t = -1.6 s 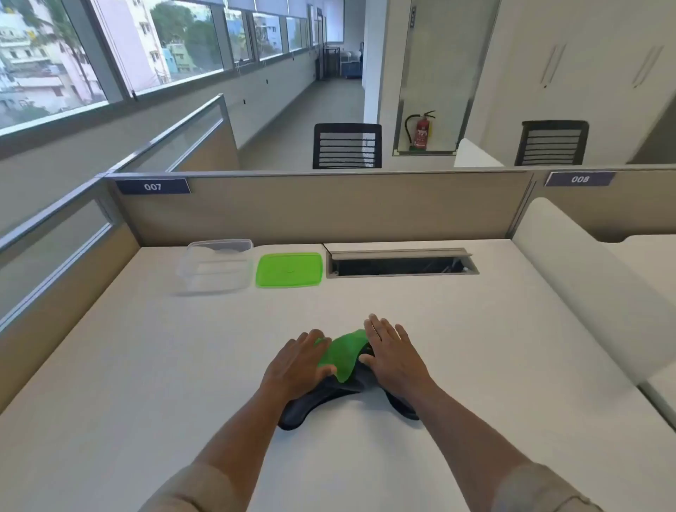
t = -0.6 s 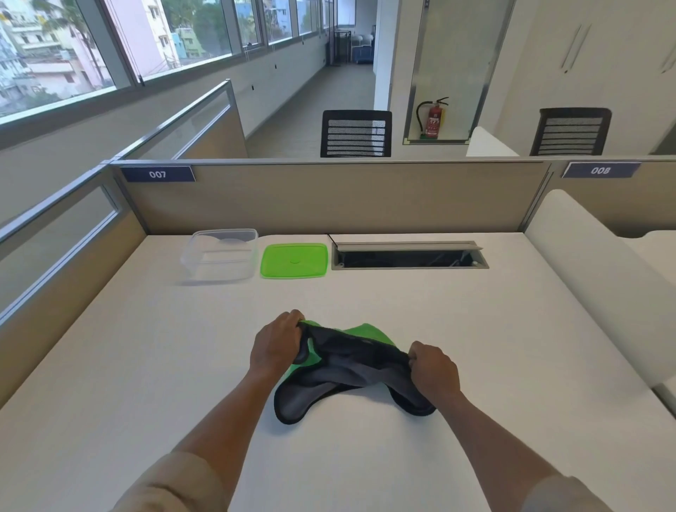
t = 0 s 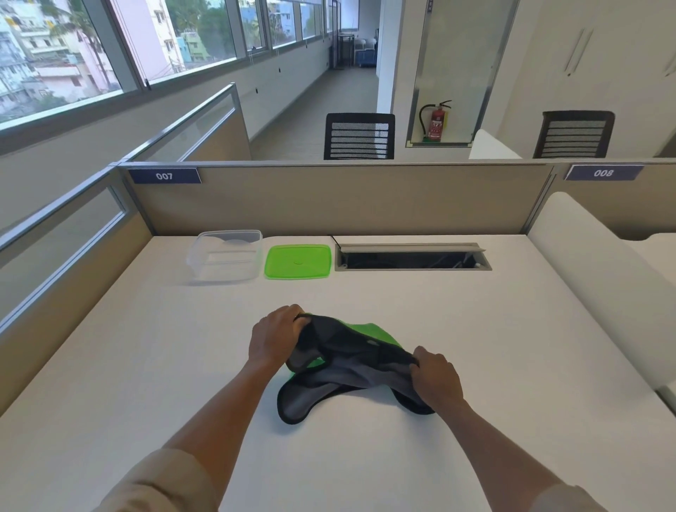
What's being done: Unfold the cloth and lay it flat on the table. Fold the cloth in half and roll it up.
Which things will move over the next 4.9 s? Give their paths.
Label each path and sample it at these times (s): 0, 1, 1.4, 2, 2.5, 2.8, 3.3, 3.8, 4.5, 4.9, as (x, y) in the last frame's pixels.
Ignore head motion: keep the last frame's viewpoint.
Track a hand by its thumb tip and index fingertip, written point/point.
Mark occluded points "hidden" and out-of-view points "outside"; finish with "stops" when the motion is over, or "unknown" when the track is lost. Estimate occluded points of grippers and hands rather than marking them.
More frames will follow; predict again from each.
green and black cloth: (352, 362) (352, 324) (355, 322) (354, 341) (355, 344) (354, 343) (354, 343) (353, 341) (357, 337) (381, 332)
left hand: (303, 316)/(300, 321) (264, 261)/(269, 259) (272, 275)/(277, 269) (270, 365)/(276, 363) (276, 358)/(276, 364) (271, 333)/(274, 326) (282, 313)/(274, 304) (285, 315)/(281, 312) (299, 294)/(299, 288) (352, 281)/(351, 275)
right hand: (416, 365)/(419, 368) (466, 268)/(451, 259) (461, 272)/(448, 266) (453, 365)/(438, 366) (465, 382)/(444, 370) (455, 358)/(442, 341) (273, 360)/(283, 347) (273, 391)/(268, 377) (303, 343)/(298, 336) (358, 337)/(356, 333)

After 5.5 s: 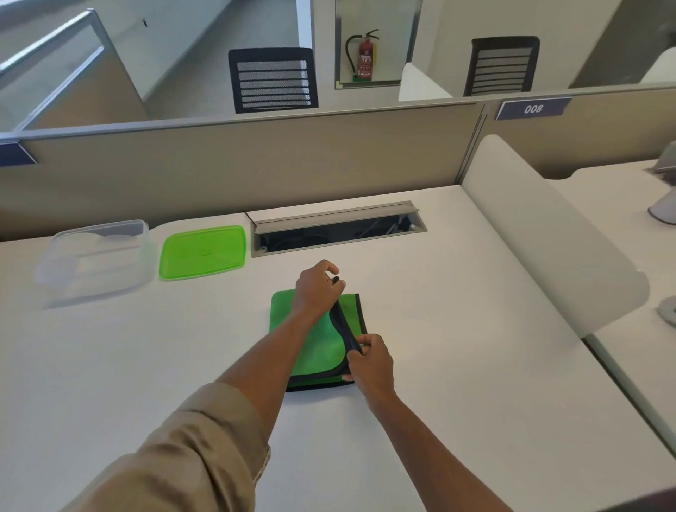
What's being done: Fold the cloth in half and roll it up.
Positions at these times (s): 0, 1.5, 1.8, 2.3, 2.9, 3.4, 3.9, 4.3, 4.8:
green and black cloth: (323, 343) (322, 339) (322, 339) (322, 339) (321, 339) (321, 340) (320, 338) (316, 338) (318, 324)
left hand: (343, 283)/(337, 276) (321, 331)/(308, 300) (318, 337)/(311, 307) (301, 396)/(299, 365) (276, 392)/(284, 386) (276, 400)/(291, 377) (273, 373)/(284, 368) (273, 394)/(284, 365) (268, 332)/(266, 338)
right hand: (354, 357)/(357, 345) (333, 342)/(339, 312) (332, 341)/(339, 311) (342, 390)/(340, 361) (355, 389)/(342, 368) (364, 382)/(349, 378) (366, 379)/(350, 372) (357, 358)/(350, 352) (347, 321)/(350, 314)

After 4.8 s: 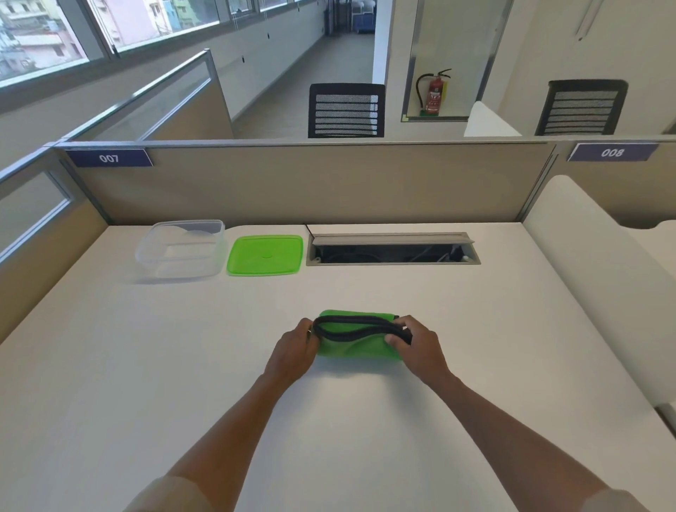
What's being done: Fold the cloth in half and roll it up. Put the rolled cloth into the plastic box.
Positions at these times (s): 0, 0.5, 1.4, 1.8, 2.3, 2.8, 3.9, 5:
green and black cloth: (360, 335) (364, 326) (368, 325) (366, 327) (361, 331) (339, 328) (179, 236) (179, 245)
left hand: (313, 333)/(311, 339) (319, 317)/(316, 324) (358, 324)/(358, 307) (342, 317)/(315, 322) (337, 318)/(326, 330) (309, 315)/(305, 323) (155, 232)/(153, 245) (161, 241)/(155, 228)
right hand: (388, 337)/(393, 330) (390, 308)/(407, 303) (395, 324)/(421, 316) (393, 327)/(408, 328) (385, 333)/(400, 335) (365, 332)/(374, 333) (209, 234)/(219, 238) (213, 237)/(214, 232)

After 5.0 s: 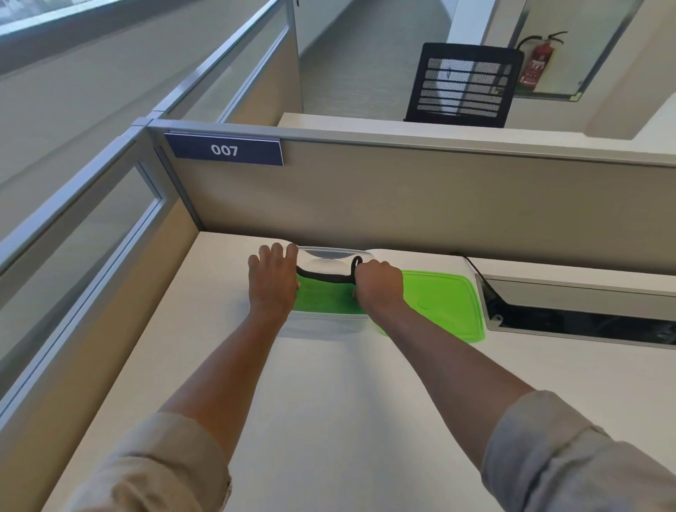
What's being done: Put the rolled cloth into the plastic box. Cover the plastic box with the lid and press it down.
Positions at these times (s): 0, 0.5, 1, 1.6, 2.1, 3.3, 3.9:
green plastic lid: (431, 304) (431, 304) (431, 304) (431, 304) (430, 311) (392, 284) (327, 277)
left hand: (294, 280)/(286, 260) (287, 276)/(285, 276) (317, 275)/(315, 278) (395, 342)/(405, 336) (391, 354)/(403, 348) (352, 260)/(329, 263) (292, 266)/(270, 251)
right hand: (366, 280)/(365, 272) (356, 291)/(364, 278) (391, 272)/(404, 262) (471, 334)/(470, 327) (493, 354)/(480, 338) (474, 268)/(478, 266) (377, 270)/(382, 255)

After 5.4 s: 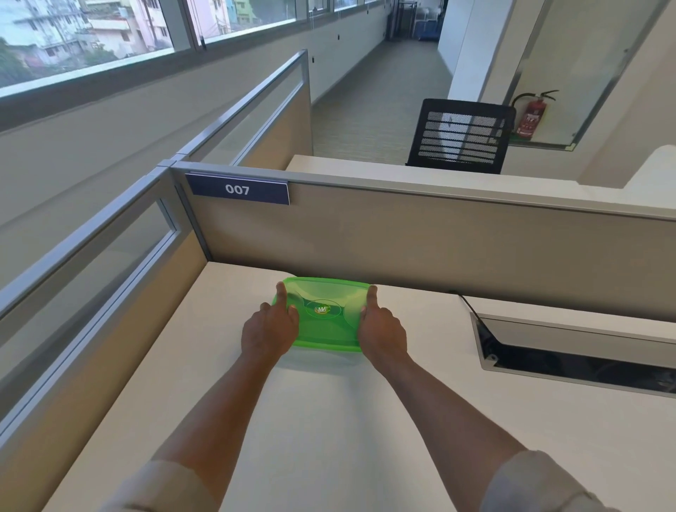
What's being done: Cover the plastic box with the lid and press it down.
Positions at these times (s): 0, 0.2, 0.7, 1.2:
left hand: (291, 305)/(278, 281) (291, 304)/(279, 280) (297, 304)/(284, 278) (325, 313)/(315, 288)
right hand: (369, 310)/(376, 284) (369, 310)/(375, 286) (357, 306)/(373, 283) (337, 312)/(351, 289)

